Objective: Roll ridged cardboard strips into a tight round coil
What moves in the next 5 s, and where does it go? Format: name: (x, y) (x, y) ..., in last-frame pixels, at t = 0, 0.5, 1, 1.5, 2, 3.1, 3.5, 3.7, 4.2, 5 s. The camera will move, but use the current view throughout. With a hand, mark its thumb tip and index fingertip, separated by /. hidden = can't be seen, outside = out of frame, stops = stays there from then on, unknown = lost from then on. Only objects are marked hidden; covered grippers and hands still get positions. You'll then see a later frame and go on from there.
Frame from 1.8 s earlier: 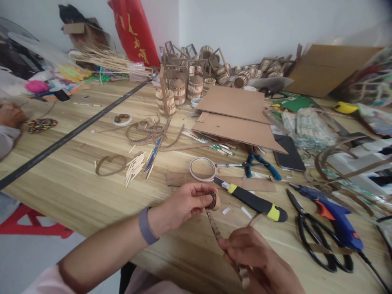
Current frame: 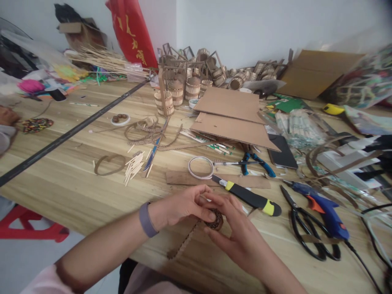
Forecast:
ridged cardboard coil: (214, 219) (208, 189) (208, 190) (213, 201) (215, 206) (213, 205) (211, 207) (213, 198) (214, 202) (214, 207)
left hand: (220, 221)/(214, 201) (211, 188)/(213, 182) (212, 189)/(214, 186) (219, 200)/(218, 195) (220, 206)/(219, 199) (213, 210)/(212, 200) (206, 208)/(212, 203) (211, 203)/(213, 194) (217, 211)/(219, 193) (218, 217)/(234, 203)
right hand: (209, 221)/(203, 197) (218, 220)/(212, 210) unknown

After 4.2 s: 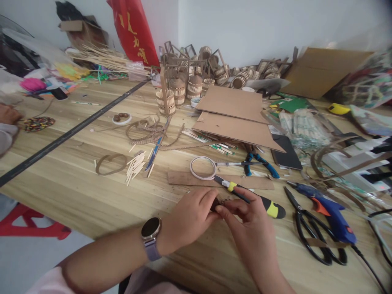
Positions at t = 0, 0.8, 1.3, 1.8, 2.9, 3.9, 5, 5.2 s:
ridged cardboard coil: (216, 203) (217, 209) (214, 207) (207, 197) (205, 197) (206, 202) (204, 189) (209, 192)
white tape roll: (203, 168) (203, 168) (203, 168) (203, 168) (211, 174) (209, 176) (197, 166) (197, 167)
small white tape piece: hidden hidden hidden hidden hidden (227, 182) (241, 184) (232, 189)
left hand: (220, 212)/(221, 195) (221, 219)/(237, 205) (227, 221)/(234, 206) (221, 213)/(225, 198) (212, 210)/(216, 195) (210, 209)/(216, 202) (211, 198)/(214, 184) (217, 201)/(219, 187)
right hand: (219, 203)/(233, 190) (224, 207)/(227, 201) (225, 211)/(224, 205) (230, 181)/(228, 171) (236, 187)/(238, 170) (229, 190)/(226, 171) (247, 180)/(252, 170) (237, 187)/(237, 174)

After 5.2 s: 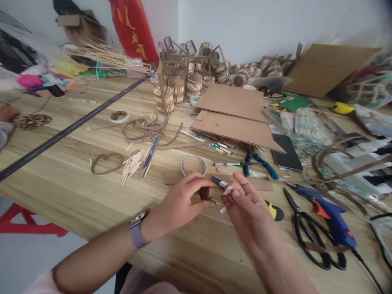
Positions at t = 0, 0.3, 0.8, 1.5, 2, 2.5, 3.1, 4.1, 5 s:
ridged cardboard coil: (205, 193) (207, 194) (208, 195) (209, 199) (210, 201) (209, 201) (211, 199) (209, 199) (208, 201)
small white tape piece: (228, 190) (219, 194) (216, 194) (216, 195) (217, 193) (216, 195) (216, 194) (214, 199) hidden
left hand: (212, 203)/(215, 188) (217, 207)/(219, 189) (217, 210)/(213, 188) (217, 210)/(216, 203) (216, 210)/(217, 207) (218, 210)/(216, 208) (218, 210)/(217, 210) (209, 206)/(218, 193) (208, 207)/(213, 194)
right hand: (233, 189)/(234, 175) (225, 193)/(224, 179) (223, 193)/(221, 180) (223, 191)/(221, 182) (223, 190)/(222, 182) (223, 193)/(229, 183) (227, 200)/(234, 188) (220, 200)/(224, 180) (216, 199)/(220, 187)

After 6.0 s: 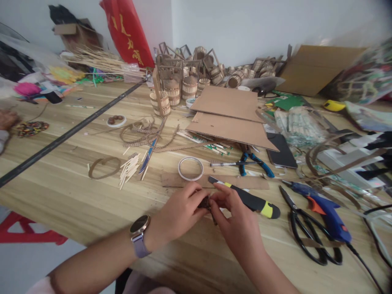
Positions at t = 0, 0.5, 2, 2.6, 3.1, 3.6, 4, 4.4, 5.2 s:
ridged cardboard coil: (205, 202) (205, 202) (205, 201) (205, 202) (203, 199) (205, 202) (205, 205) (205, 204) (200, 195)
left hand: (202, 207)/(211, 197) (203, 207)/(212, 198) (205, 207)/(211, 197) (203, 207)/(211, 197) (200, 203)/(209, 195) (201, 206)/(210, 198) (206, 213)/(213, 193) (205, 212)/(212, 196) (205, 203)/(206, 183)
right hand: (214, 200)/(213, 187) (215, 200)/(213, 187) (214, 200)/(214, 186) (215, 199)/(212, 189) (213, 199)/(213, 185) (216, 200)/(215, 190) (231, 191)/(232, 180) (283, 177)/(285, 171) (231, 190)/(238, 176)

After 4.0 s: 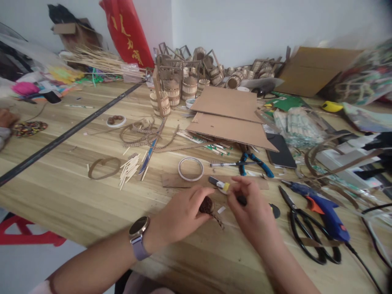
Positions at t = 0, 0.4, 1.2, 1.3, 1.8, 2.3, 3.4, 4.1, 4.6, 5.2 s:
ridged cardboard coil: (206, 205) (206, 204) (201, 195) (202, 195) (208, 198) (204, 198) (200, 192) (206, 204) (206, 210) (203, 218)
left hand: (207, 213)/(214, 193) (206, 213)/(212, 196) (206, 204)/(206, 184) (207, 203)/(207, 183) (213, 207)/(213, 187) (210, 196)/(206, 199) (206, 186)/(201, 197) (212, 202)/(204, 208) (212, 211)/(206, 213) (209, 220)/(208, 225)
right hand: (232, 191)/(232, 180) (283, 178)/(285, 171) (232, 191)/(239, 176) (215, 199)/(225, 180) (211, 197)/(222, 181) (209, 203)/(220, 186) (225, 201)/(219, 204) (224, 203)/(221, 202) (221, 203)/(219, 203) (216, 211)/(208, 195)

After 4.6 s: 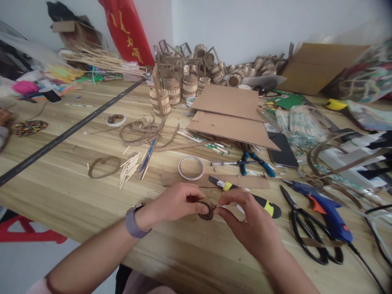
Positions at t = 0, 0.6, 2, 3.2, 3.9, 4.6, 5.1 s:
ridged cardboard coil: (206, 210) (203, 218) (159, 154) (222, 245) (204, 202) stops
long ridged cardboard strip: (171, 140) (171, 140) (171, 140) (235, 201) (274, 222) (276, 224) (276, 217)
left hand: (213, 210)/(206, 212) (209, 220)/(209, 225) (165, 159)/(164, 152) (227, 269)/(236, 239) (209, 203)/(217, 205) (209, 205)/(218, 206) (213, 202)/(219, 205)
right hand: (222, 202)/(220, 202) (216, 210)/(208, 195) (226, 194)/(225, 180) (242, 207)/(224, 200) (221, 205)/(213, 197) (217, 205)/(209, 200) (216, 204)/(209, 200)

